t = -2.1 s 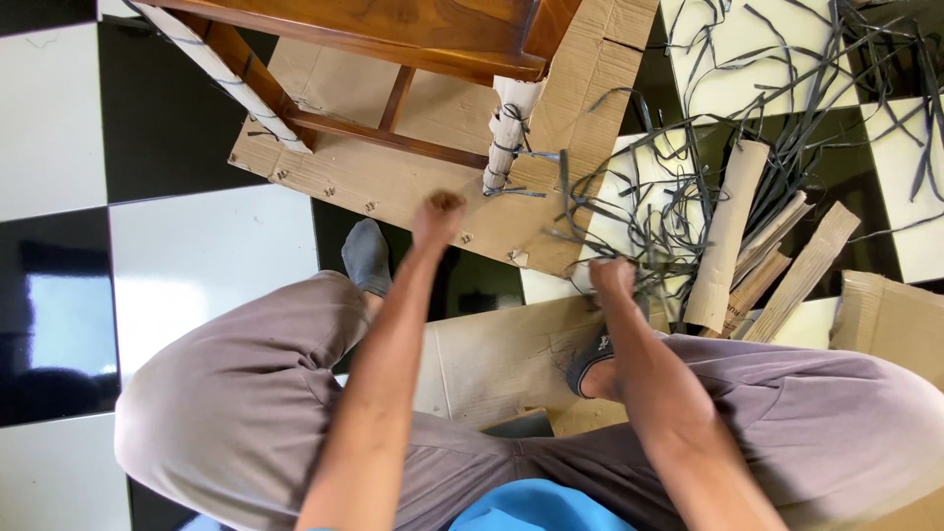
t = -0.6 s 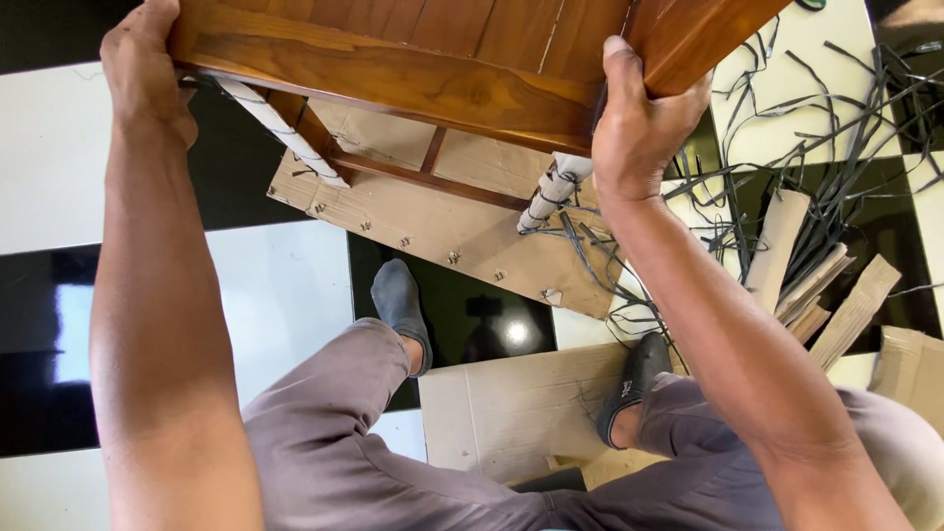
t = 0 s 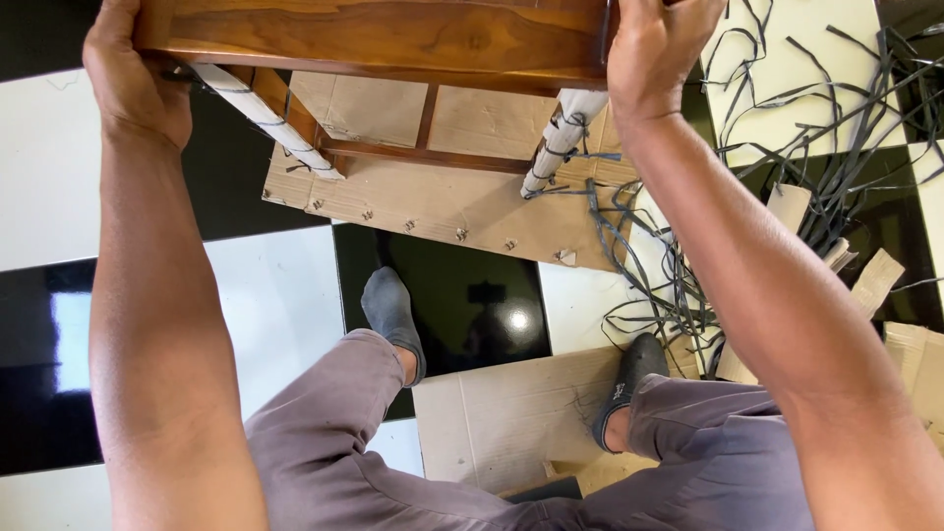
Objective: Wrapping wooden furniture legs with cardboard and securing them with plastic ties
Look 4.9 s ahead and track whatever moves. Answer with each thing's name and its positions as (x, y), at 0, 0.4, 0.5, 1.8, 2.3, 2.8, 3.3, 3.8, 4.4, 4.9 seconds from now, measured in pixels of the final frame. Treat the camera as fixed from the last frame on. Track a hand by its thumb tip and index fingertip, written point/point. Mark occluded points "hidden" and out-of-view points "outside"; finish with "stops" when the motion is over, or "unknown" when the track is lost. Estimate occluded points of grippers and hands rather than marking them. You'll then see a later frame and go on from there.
wooden chair with wrapped legs: (391, 52) (407, 50) (404, 50) (382, 122) (382, 122) (382, 122) (382, 122) (382, 122) (382, 122) (376, 106)
bunch of black plastic ties: (661, 265) (661, 265) (661, 265) (661, 265) (661, 265) (728, 226) (730, 259) (687, 275) stops
large stapled cardboard sheet: (450, 177) (464, 172) (465, 167) (474, 199) (474, 199) (474, 199) (474, 199) (474, 199) (474, 199) (446, 189)
left hand: outside (144, 28)/(165, 8) (141, 37)/(167, 18) (346, 258)/(276, 261) (573, 308)/(559, 282) (584, 333)/(581, 316) (578, 330)/(576, 316) (530, 286)/(529, 284) (219, 328)/(203, 287) (141, 185)/(161, 164)

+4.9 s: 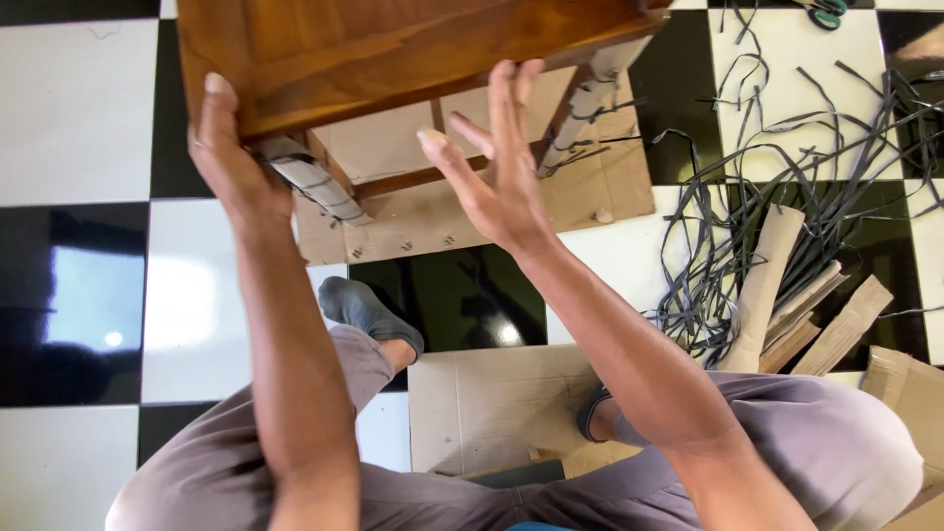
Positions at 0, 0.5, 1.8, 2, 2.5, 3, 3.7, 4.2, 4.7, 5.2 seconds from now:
wooden chair with wrapped legs: (413, 66) (396, 50) (444, 80) (453, 78) (434, 52) (455, 47) stops
large stapled cardboard sheet: (465, 170) (464, 150) (440, 213) (447, 212) (482, 184) stops
left hand: (220, 87)/(232, 84) (230, 54)/(250, 57) (650, 234)/(624, 175) (665, 234)/(644, 170) (658, 225)/(647, 175) (671, 281)/(677, 268) (845, 368)/(844, 360) (856, 425)/(854, 416) (822, 421)/(817, 413) (778, 414)/(772, 407)
right hand: (434, 142)/(508, 58) (415, 62)/outside outside/(655, 1) outside/(678, 8) (686, 41)/(685, 28) (698, 134)/(685, 94) (861, 362)/(869, 329) (893, 477)/(895, 454) outside (766, 480)/(762, 468)

